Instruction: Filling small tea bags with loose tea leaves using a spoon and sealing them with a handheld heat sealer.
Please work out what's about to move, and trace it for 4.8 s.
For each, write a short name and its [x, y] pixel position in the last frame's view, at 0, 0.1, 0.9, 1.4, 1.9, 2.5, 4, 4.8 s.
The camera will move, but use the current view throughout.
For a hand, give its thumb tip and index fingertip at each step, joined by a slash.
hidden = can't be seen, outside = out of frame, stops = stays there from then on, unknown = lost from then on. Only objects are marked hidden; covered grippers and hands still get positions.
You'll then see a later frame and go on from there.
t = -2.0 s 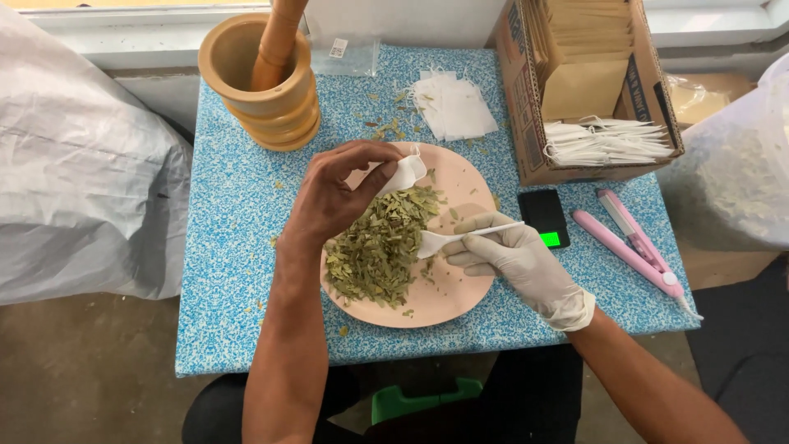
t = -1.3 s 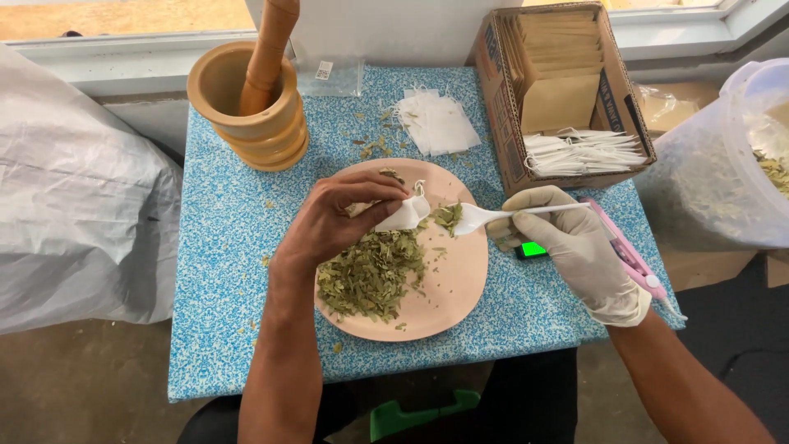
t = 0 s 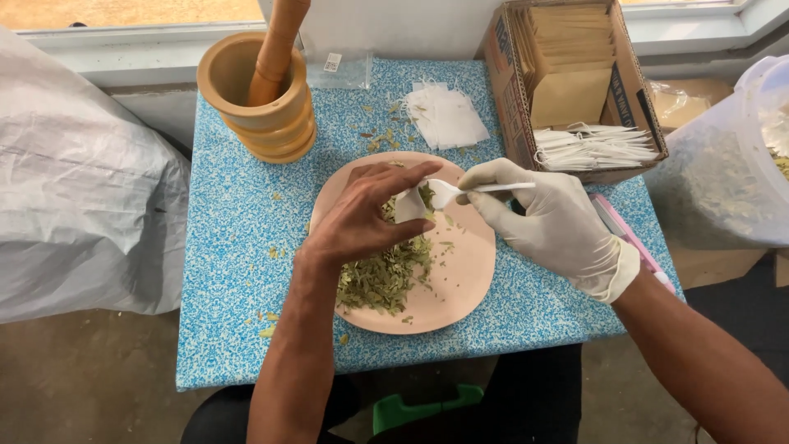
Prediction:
white plastic spoon: [462, 191] [457, 192] [487, 226] [458, 274] [436, 283] [454, 253] [498, 201] [450, 205]
white drawstring tea bag: [411, 205] [410, 205] [373, 176] [354, 166] [357, 167] [358, 169] [374, 191] [372, 192]
left hand: [432, 231]/[437, 160] [432, 230]/[438, 153] [391, 193]/[387, 128] [373, 182]/[359, 114] [374, 183]/[365, 118] [373, 184]/[366, 120] [388, 209]/[391, 132] [392, 218]/[392, 129]
right hand: [476, 197]/[457, 185] [475, 201]/[454, 185] [501, 233]/[485, 228] [477, 262]/[468, 262] [453, 276]/[441, 278] [477, 253]/[464, 248] [521, 197]/[510, 191] [459, 201]/[447, 199]

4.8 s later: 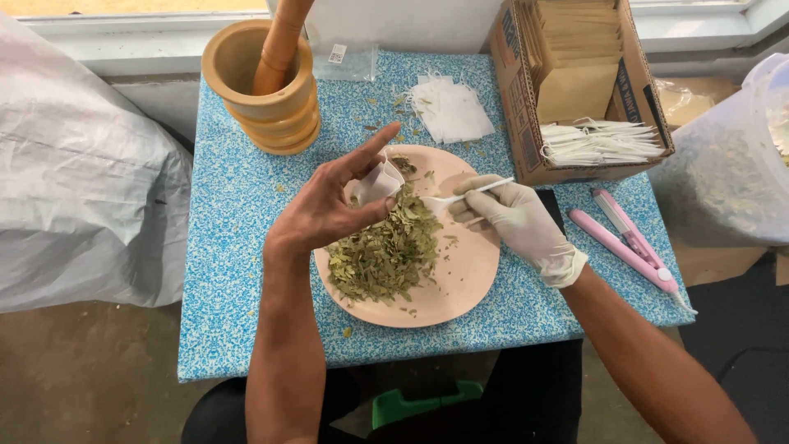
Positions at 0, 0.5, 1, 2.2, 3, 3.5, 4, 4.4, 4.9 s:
white plastic spoon: [455, 199] [482, 221] [498, 209] [498, 232] [465, 257] [460, 254] [452, 265] [451, 266] [452, 258]
white drawstring tea bag: [378, 184] [378, 185] [387, 197] [367, 188] stops
left hand: [398, 210]/[400, 120] [393, 211]/[397, 126] [399, 219]/[408, 131] [380, 212]/[388, 124] [376, 211]/[385, 124] stops
right hand: [465, 194]/[452, 192] [500, 212]/[486, 211] [524, 198]/[511, 193] [516, 225]/[503, 222] [483, 252]/[475, 242] [513, 225]/[484, 221] [496, 253]/[484, 253] [482, 260]/[478, 254] [480, 249]/[479, 243]

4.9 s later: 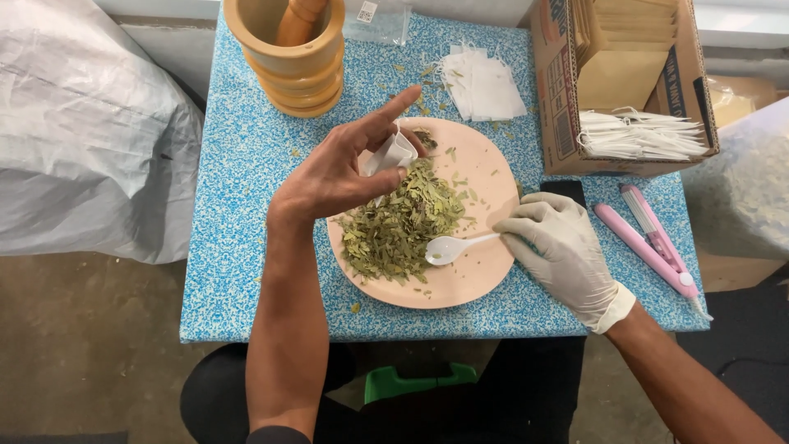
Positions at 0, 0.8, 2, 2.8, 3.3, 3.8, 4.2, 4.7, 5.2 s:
white drawstring tea bag: [393, 154] [391, 154] [382, 156] [372, 146] [367, 152] [395, 149] [441, 158] [448, 167] [370, 176]
left hand: [403, 179]/[418, 87] [401, 177]/[416, 85] [392, 175]/[404, 82] [375, 163]/[379, 73] [379, 166]/[379, 70] [402, 167]/[398, 64] [453, 161]/[407, 69] [432, 181]/[431, 143] [348, 169]/[367, 153]
right hand: [500, 235]/[499, 229] [453, 204]/[449, 192] [439, 143]/[435, 135] [429, 151]/[420, 148] [420, 237]/[414, 222] [497, 233]/[491, 224] [437, 214]/[453, 192] [462, 187]/[466, 177] [467, 247]/[469, 228]

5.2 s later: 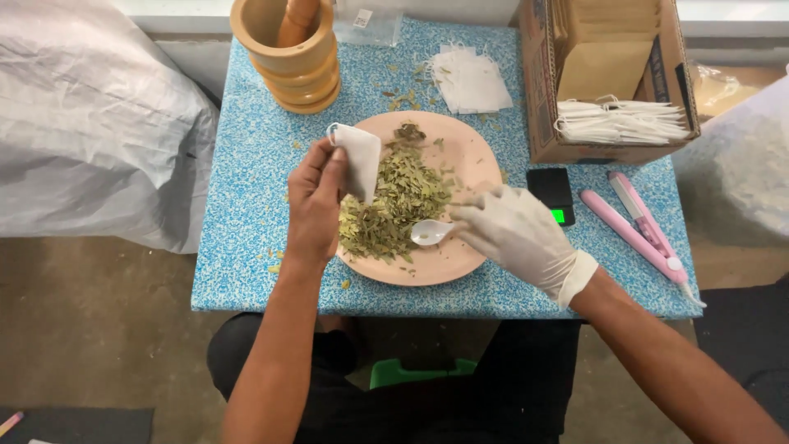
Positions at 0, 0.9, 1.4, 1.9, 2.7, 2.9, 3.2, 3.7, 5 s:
white plastic spoon: [449, 227] [449, 227] [449, 227] [449, 227] [449, 227] [449, 227] [453, 221] [481, 145] [437, 167]
white drawstring tea bag: [357, 162] [404, 171] [403, 171] [399, 179] [380, 179] [359, 176] [356, 176] [359, 184] [377, 201]
left hand: [337, 155]/[354, 141] [396, 160]/[397, 127] [399, 172]/[397, 132] [393, 173]/[395, 145] [385, 202]/[388, 145] [366, 197]/[367, 139] [363, 196]/[365, 149] [363, 205]/[368, 152] [383, 224]/[392, 164]
right hand: [450, 229]/[453, 212] [426, 189]/[427, 137] [422, 185]/[431, 161] [417, 201]/[399, 175] [447, 188]/[440, 167] [463, 223]/[465, 207] [463, 225]/[466, 217] [499, 131]/[509, 145] [457, 156]/[454, 159]

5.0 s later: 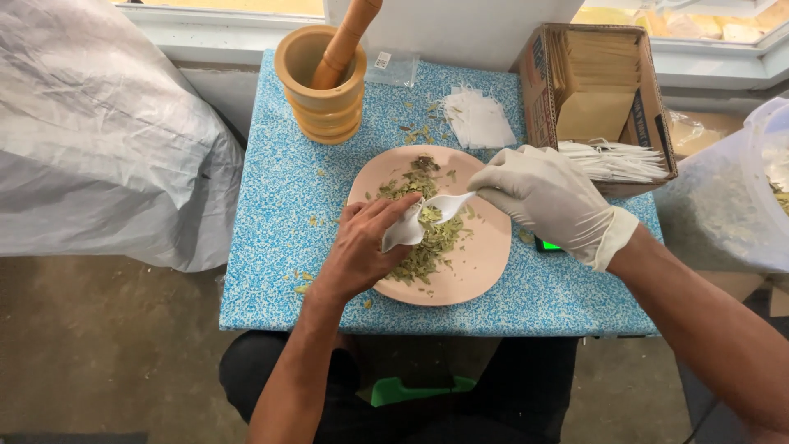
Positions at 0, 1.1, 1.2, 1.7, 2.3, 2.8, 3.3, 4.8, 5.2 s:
white plastic spoon: [462, 199] [509, 210] [510, 210] [491, 213] [489, 179] [454, 183] [472, 177] [458, 247] [458, 247]
white drawstring tea bag: [404, 227] [390, 183] [392, 169] [397, 170] [419, 197] [420, 198] [419, 197] [427, 202] [428, 203]
left hand: [408, 247]/[420, 194] [396, 196]/[389, 148] [401, 185]/[391, 137] [408, 189]/[395, 145] [425, 217]/[424, 161] [425, 216]/[423, 157] [424, 215]/[418, 157] [430, 214]/[412, 159] [431, 214]/[411, 160]
right hand: [480, 190]/[476, 192] [520, 203]/[524, 205] [517, 211]/[522, 208] [501, 213]/[495, 212] [503, 178]/[493, 176] [485, 164]/[483, 176] [505, 157]/[506, 176] [441, 182]/[441, 173] [439, 182]/[438, 172]

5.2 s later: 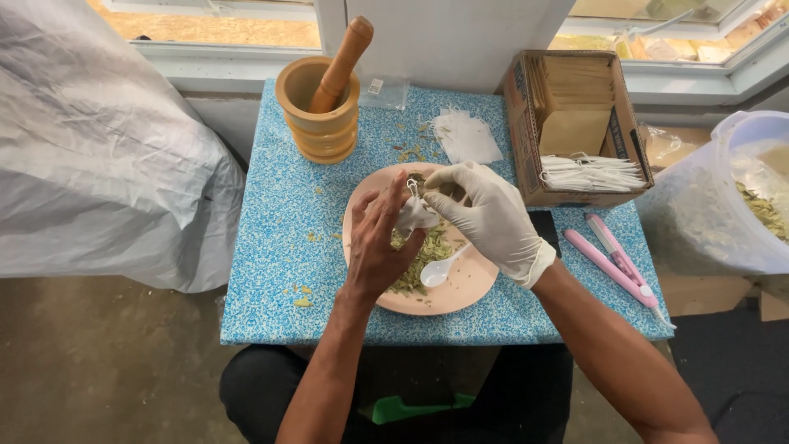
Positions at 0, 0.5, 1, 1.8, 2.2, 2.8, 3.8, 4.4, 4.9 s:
white drawstring tea bag: [418, 213] [410, 210] [399, 205] [417, 206] [412, 202] [540, 192] [547, 229] [547, 229] [523, 229]
left hand: [423, 226]/[402, 175] [419, 222]/[390, 170] [411, 217]/[362, 164] [405, 211]/[407, 201] [394, 203]/[397, 198] [366, 185]/[375, 173] [365, 206]/[371, 183] [348, 174]/[354, 169] [348, 176]/[355, 169]
right hand: [428, 194]/[427, 186] [434, 192]/[431, 187] [419, 207]/[424, 201] [438, 198]/[435, 192] [445, 190]/[437, 176] [556, 206]/[559, 197] [631, 200]/[608, 185] [536, 179]/[530, 174] [520, 249]/[527, 227]

